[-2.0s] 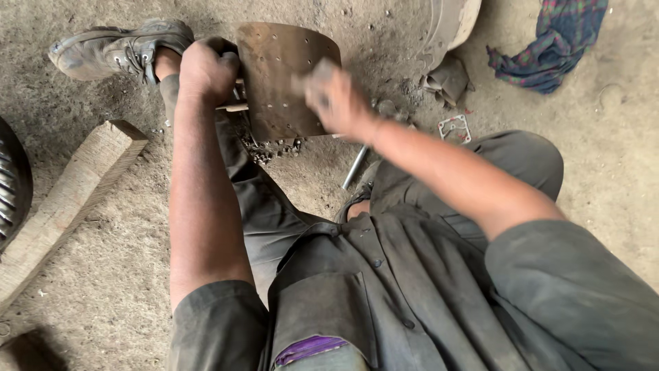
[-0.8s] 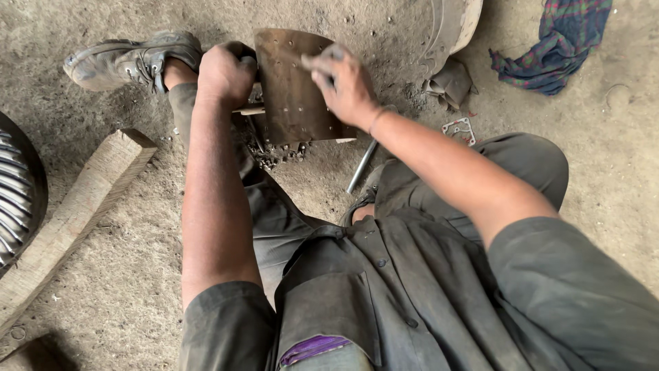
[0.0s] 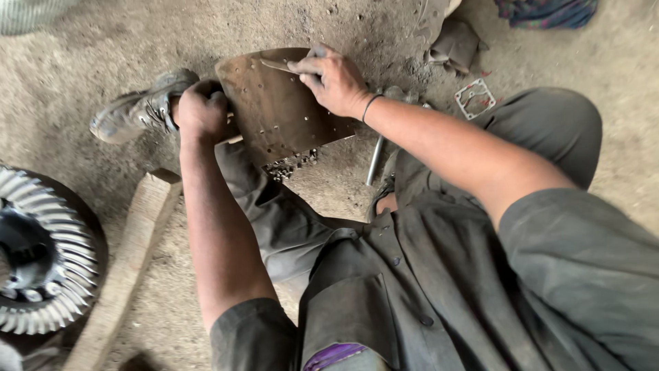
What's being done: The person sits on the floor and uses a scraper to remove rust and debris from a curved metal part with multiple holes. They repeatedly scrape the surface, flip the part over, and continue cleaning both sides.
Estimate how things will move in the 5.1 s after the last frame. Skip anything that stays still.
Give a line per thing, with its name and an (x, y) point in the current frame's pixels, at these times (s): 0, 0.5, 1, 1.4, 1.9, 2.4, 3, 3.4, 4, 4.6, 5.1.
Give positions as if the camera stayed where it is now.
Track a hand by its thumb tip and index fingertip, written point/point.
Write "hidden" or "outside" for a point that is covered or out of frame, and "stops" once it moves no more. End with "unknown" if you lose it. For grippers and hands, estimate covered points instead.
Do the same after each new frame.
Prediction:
knife-like metal scraper with yellow handle: (284, 68) (300, 86) (301, 124) (300, 110) (294, 142) (302, 102) (298, 72) (286, 88) (301, 95) (315, 62) (307, 86)
right hand: (302, 83)/(292, 79) (303, 93)/(296, 90) (307, 122)/(296, 123) (304, 108)/(294, 107) (307, 121)/(291, 128) (309, 109)/(303, 110) (305, 77)/(298, 74) (304, 83)/(295, 79) (316, 94)/(308, 88) (323, 82)/(315, 76) (318, 84)/(311, 78)

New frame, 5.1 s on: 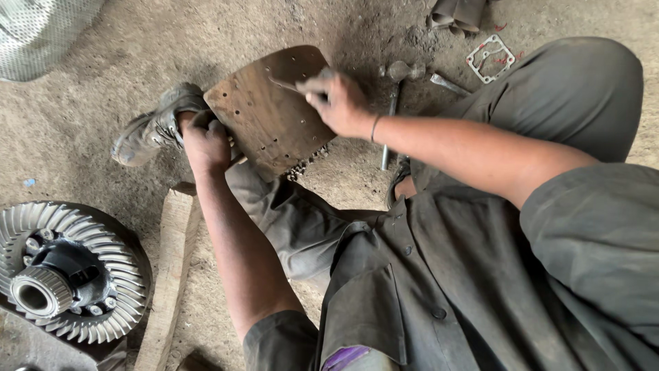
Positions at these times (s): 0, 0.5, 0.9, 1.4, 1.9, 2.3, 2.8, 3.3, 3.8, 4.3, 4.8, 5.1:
knife-like metal scraper with yellow handle: (293, 87) (293, 65) (293, 92) (320, 132) (334, 121) (344, 90) (346, 96) (335, 119) (340, 110) (339, 109) (342, 106) (342, 105)
right hand: (304, 82)/(296, 78) (301, 78)/(295, 73) (307, 100)/(300, 97) (330, 140)/(330, 137) (345, 124)/(345, 123) (352, 91)/(368, 105) (346, 109)/(355, 125) (341, 114)/(348, 122) (343, 115)/(353, 125) stops

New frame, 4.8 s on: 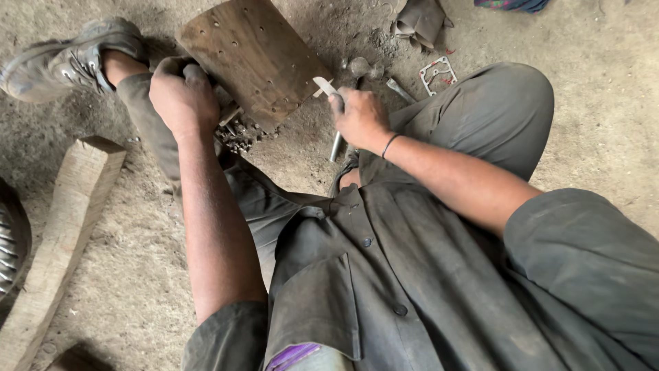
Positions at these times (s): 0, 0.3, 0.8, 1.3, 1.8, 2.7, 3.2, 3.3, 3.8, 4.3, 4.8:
knife-like metal scraper with yellow handle: (328, 89) (328, 87) (305, 94) (327, 82) (335, 114) (316, 119) (314, 110) (315, 107) (308, 117) (319, 85) (321, 97)
left hand: (185, 70)/(191, 63) (185, 70)/(190, 63) (186, 68)/(190, 62) (186, 68)/(190, 57) (188, 68)/(191, 61) (186, 60)/(191, 52) (185, 63)/(188, 52) (184, 66)/(189, 56) (185, 65)/(192, 58) (182, 72)/(186, 61) (176, 80)/(184, 71)
right hand: (324, 105)/(329, 115) (326, 102)/(329, 110) (314, 95)/(315, 97) (327, 92)/(334, 105) (342, 140)/(335, 125) (326, 134)/(315, 93) (329, 127)/(312, 85) (326, 127)/(314, 84) (327, 131)/(311, 85) (327, 125)/(317, 85) (327, 118)/(316, 76)

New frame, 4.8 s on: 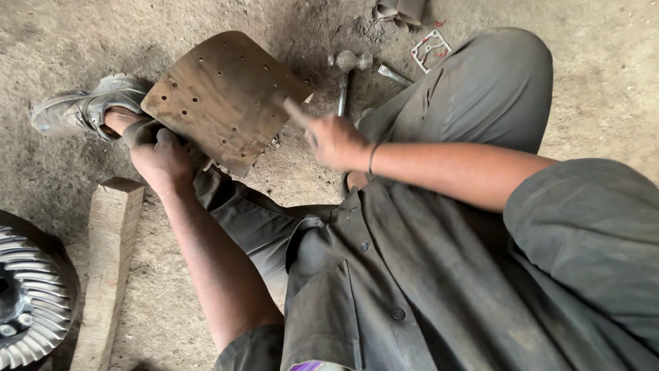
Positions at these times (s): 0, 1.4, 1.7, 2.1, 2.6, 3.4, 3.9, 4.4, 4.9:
knife-like metal scraper with yellow handle: (298, 113) (279, 111) (281, 99) (284, 112) (283, 100) (298, 111) (284, 116) (296, 99) (302, 104)
right hand: (309, 131)/(287, 95) (291, 131)/(269, 100) (294, 129)/(275, 98) (295, 125)/(277, 93) (290, 124)/(272, 95) (300, 120)/(286, 95) (294, 118)/(274, 96) (300, 116)/(287, 97) (301, 119)/(286, 97)

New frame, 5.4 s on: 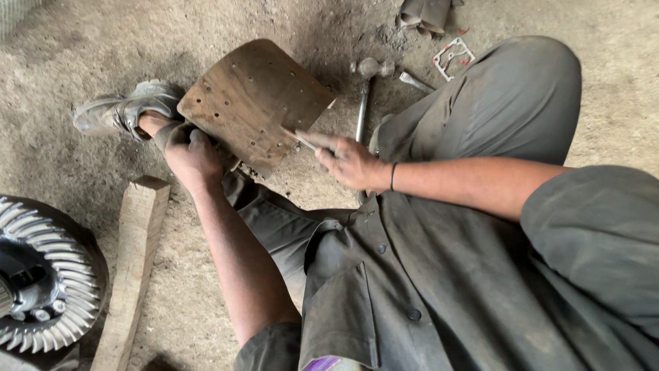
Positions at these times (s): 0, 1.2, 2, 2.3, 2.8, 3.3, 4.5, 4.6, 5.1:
knife-like metal scraper with yellow handle: (308, 143) (301, 115) (294, 115) (292, 129) (289, 149) (295, 109) (296, 137) (298, 125) (304, 154)
right hand: (316, 138)/(299, 120) (314, 116)/(298, 95) (306, 126)/(287, 105) (305, 134)/(289, 115) (299, 144)/(285, 128) (305, 131)/(292, 114) (308, 136)/(295, 121) (309, 136)/(294, 120) (317, 152)/(301, 136)

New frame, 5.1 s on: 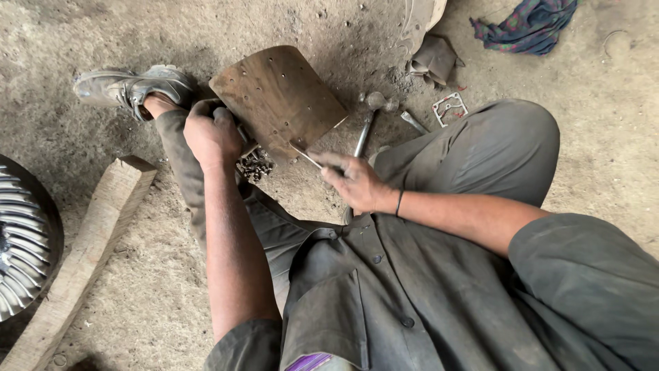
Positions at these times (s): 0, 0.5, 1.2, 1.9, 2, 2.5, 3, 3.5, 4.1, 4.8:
knife-like metal scraper with yellow handle: (313, 161) (323, 155) (332, 147) (321, 159) (316, 164) (322, 163) (325, 154) (318, 141) (304, 167) (299, 149)
right hand: (325, 161)/(314, 143) (334, 158)/(325, 142) (332, 158)/(322, 145) (330, 163)/(322, 147) (323, 167)/(312, 153) (332, 168)/(323, 155) (333, 163)/(325, 146) (324, 161)/(314, 143) (314, 168)/(302, 152) (311, 162)/(299, 147)

